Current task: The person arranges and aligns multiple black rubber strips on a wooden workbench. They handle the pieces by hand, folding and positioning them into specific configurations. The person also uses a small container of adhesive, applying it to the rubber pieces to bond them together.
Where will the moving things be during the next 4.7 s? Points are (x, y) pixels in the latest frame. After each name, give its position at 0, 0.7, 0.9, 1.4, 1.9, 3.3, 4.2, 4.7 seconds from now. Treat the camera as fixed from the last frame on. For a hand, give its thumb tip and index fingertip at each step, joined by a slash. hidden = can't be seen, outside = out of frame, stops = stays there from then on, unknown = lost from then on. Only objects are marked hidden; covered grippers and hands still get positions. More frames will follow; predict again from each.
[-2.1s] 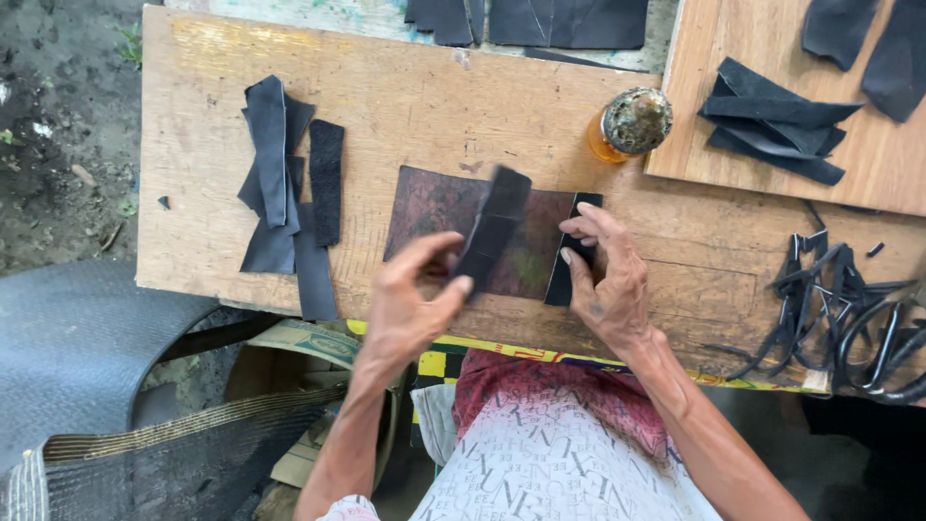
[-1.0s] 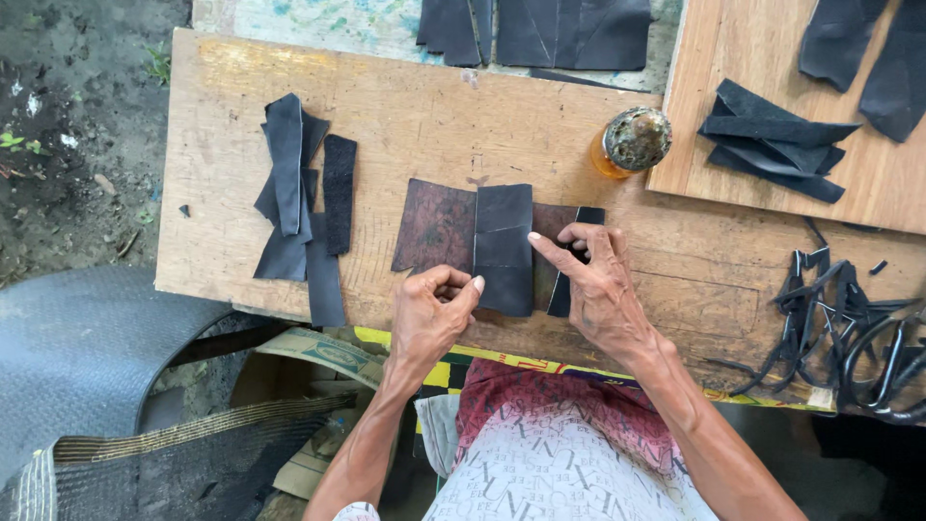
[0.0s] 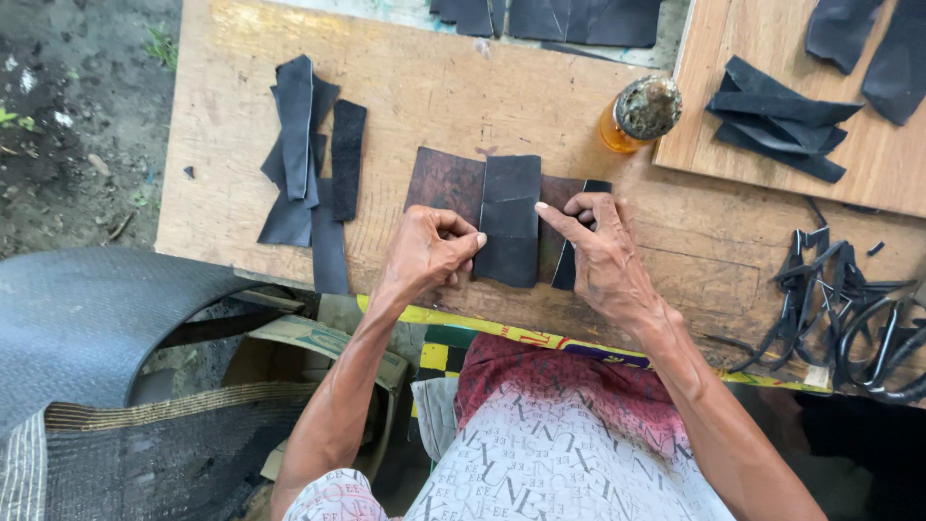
rectangular black rubber piece: (509, 220) (509, 218) (506, 216) (511, 214) (512, 217) (506, 205) (414, 182) (414, 182)
wide tapered black rubber piece: (900, 65) (900, 65) (900, 65) (900, 65) (900, 65) hidden (504, 232) (499, 215)
short black rubber strip with pale edge: (580, 236) (579, 235) (576, 235) (596, 194) (596, 194) (596, 194) (596, 194) (581, 221)
left hand: (481, 237)/(477, 244) (483, 234)/(478, 242) (482, 234)/(474, 242) (485, 231)/(475, 242) (463, 237)/(459, 227) (497, 217)/(461, 180) (482, 231)/(476, 221) (477, 214)/(468, 204)
right hand: (585, 246)/(541, 209) (578, 240)/(540, 208) (570, 240)/(540, 207) (531, 256)/(543, 203) (543, 254)/(563, 204) unknown

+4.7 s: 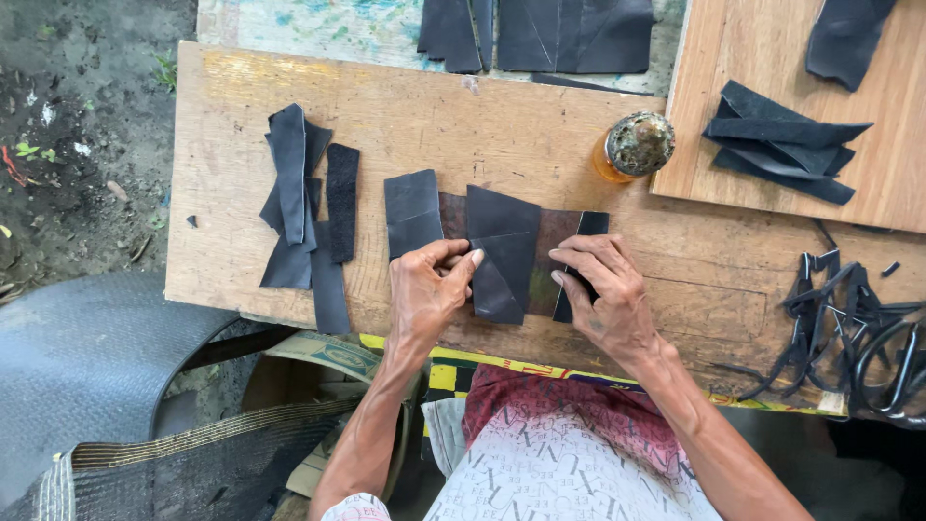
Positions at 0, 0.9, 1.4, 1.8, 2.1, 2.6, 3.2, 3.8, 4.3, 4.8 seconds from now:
rectangular black rubber piece: (414, 220) (421, 232) (418, 223) (418, 223) (418, 223) (423, 226) (396, 215) (392, 223) stops
wide tapered black rubber piece: (501, 253) (504, 248) (503, 246) (505, 242) (507, 240) (507, 239) (495, 233) stops
left hand: (478, 254)/(469, 242) (418, 242)/(407, 233) (469, 261)/(459, 225) (468, 260)/(460, 222) (425, 248)/(407, 218) (414, 248)/(389, 230) (430, 248)/(426, 230) (354, 268)/(358, 245) (378, 303)/(393, 277) outside/(878, 515)
right hand: (559, 274)/(555, 254) (560, 274)/(539, 242) (540, 285)/(540, 238) (539, 282)/(542, 235) (542, 281)/(549, 228) (538, 284)/(549, 225) (560, 268)/(558, 227) (584, 306)/(589, 321) (498, 386)/(479, 328) outside/(342, 473)

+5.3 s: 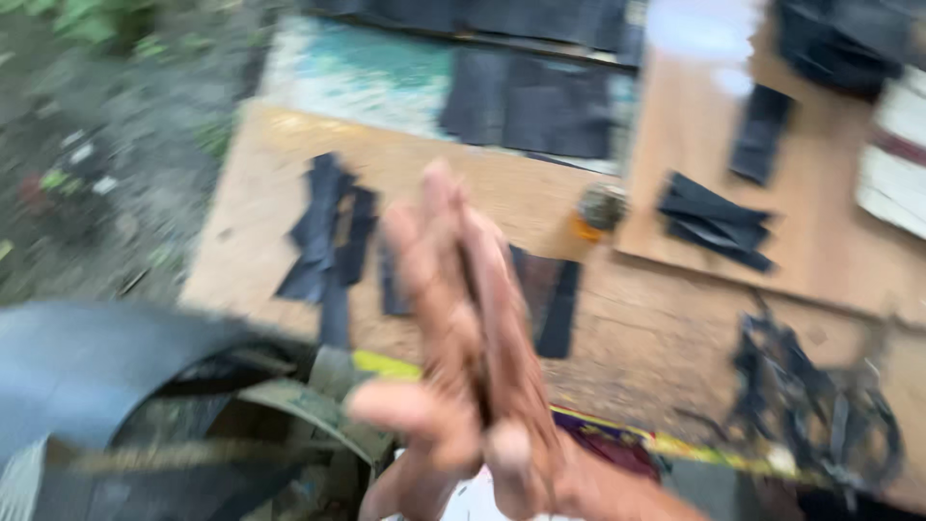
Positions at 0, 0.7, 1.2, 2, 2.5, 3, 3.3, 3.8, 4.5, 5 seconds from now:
narrow tapered black rubber strip: (321, 210) (321, 210) (296, 195) (275, 200) (505, 318) (523, 338) (526, 335) (512, 318) stops
left hand: (389, 416)/(437, 226) (416, 343)/(412, 217) (322, 177)/(282, 145) (297, 190)/(287, 174) (497, 287)/(483, 270) (517, 303)/(496, 289) (516, 335)/(497, 325) (490, 349)/(472, 356) (491, 361)/(475, 367) (491, 363)/(476, 360)
right hand: (466, 346)/(450, 236) (523, 276)/(492, 223) (483, 435)/(477, 424) (522, 384)/(526, 360) (545, 330)/(553, 307) (563, 307)/(573, 286) (550, 288)/(574, 267) (544, 292)/(545, 276) (526, 310)/(510, 279) (525, 306)/(526, 269)

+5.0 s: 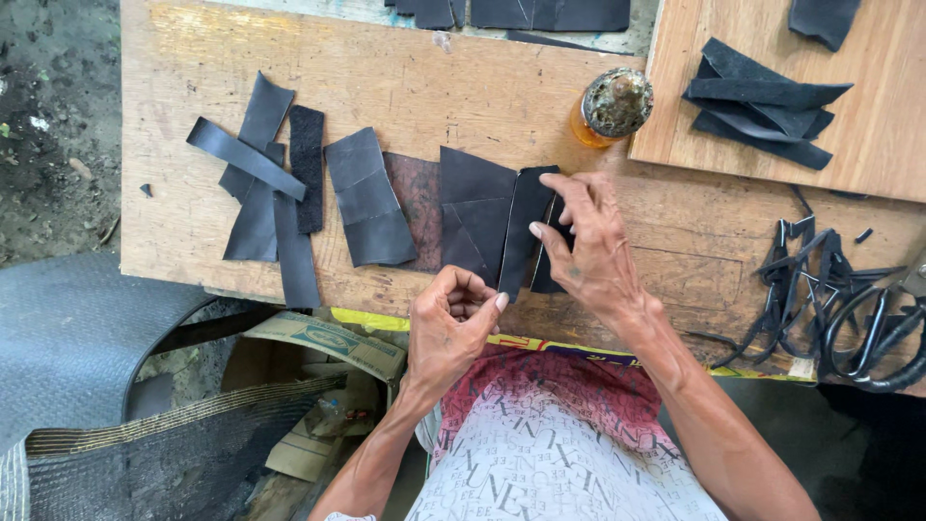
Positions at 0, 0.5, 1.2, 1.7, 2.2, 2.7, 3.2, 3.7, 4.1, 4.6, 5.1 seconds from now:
left hand: (501, 297)/(484, 292) (480, 295)/(482, 268) (461, 274)/(448, 238) (467, 281)/(451, 245) (466, 282)/(458, 249) (466, 286)/(470, 258) (464, 289)/(476, 260) (483, 276)/(485, 255) (452, 242)/(434, 198) (455, 236)/(439, 187) (449, 233)/(435, 188)
right hand: (542, 226)/(544, 179) (577, 232)/(576, 198) (548, 251)/(557, 222) (540, 258)/(558, 211) (538, 259)/(551, 221) (540, 261)/(543, 217) (539, 260)/(542, 217) (539, 257)/(544, 216) (553, 241)/(557, 201) (545, 255)/(545, 209) (545, 257)/(544, 214)

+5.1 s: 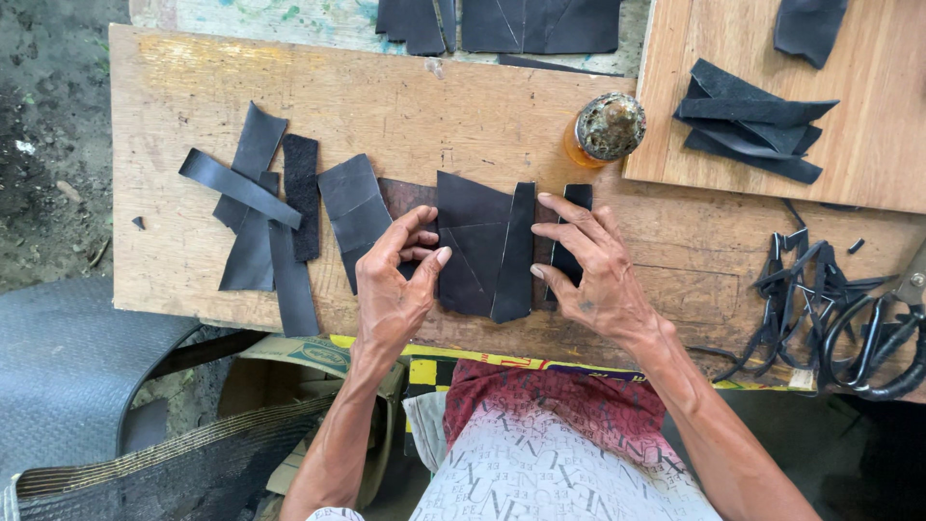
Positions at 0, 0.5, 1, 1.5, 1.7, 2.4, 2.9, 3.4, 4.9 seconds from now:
wide tapered black rubber piece: (470, 242) (471, 241) (471, 239) (474, 231) (475, 226) (474, 220) (477, 217) (476, 211) (483, 208)
narrow tapered black rubber strip: (515, 252) (515, 252) (515, 252) (515, 252) (515, 252) (525, 238) (526, 233) (525, 224) (533, 219)
left hand: (444, 252)/(428, 207) (441, 253)/(427, 211) (443, 258)/(431, 216) (450, 264)/(445, 236) (480, 275)/(474, 240) (513, 294)/(518, 238) (516, 295)/(526, 240) (514, 292)/(537, 253) (516, 291)/(541, 250)
right hand: (540, 273)/(538, 231) (540, 272)/(539, 229) (539, 270)/(539, 230) (624, 250)/(631, 227) (581, 254)/(606, 217) (574, 269)/(609, 224) (573, 279)/(587, 233) (582, 285)/(581, 259) (573, 266)/(578, 238)

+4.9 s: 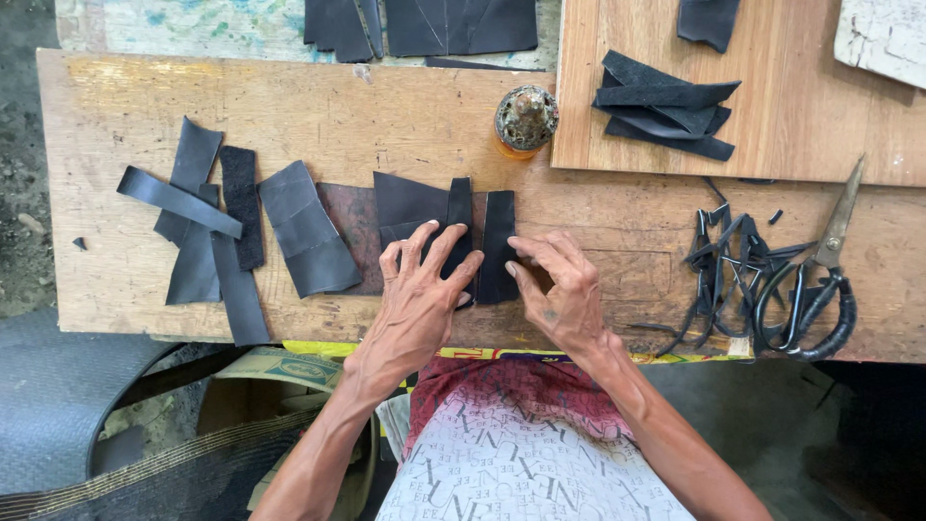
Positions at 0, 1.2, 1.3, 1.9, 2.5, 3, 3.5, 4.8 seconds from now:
rectangular black rubber piece: (308, 230) (308, 230) (308, 230) (308, 230) (361, 305) (367, 253) (366, 243) (322, 241)
wide tapered black rubber piece: (411, 217) (395, 220) (382, 225) (382, 250) stops
narrow tapered black rubber strip: (459, 224) (438, 230) (425, 235) (413, 255) (413, 255) (435, 240) (451, 256) (450, 262)
left hand: (460, 297)/(480, 254) (453, 293)/(468, 230) (444, 286)/(453, 235) (267, 262)/(202, 242) (232, 253)/(207, 235) (345, 254)/(336, 239) (348, 245)/(339, 229) (252, 241)/(235, 219)
right hand: (514, 268)/(514, 240) (483, 271)/(494, 228) (481, 272)/(491, 221) (370, 274)/(362, 233) (372, 330)/(370, 311) (456, 265)/(443, 244) (482, 278)/(472, 253) (487, 273)/(481, 248)

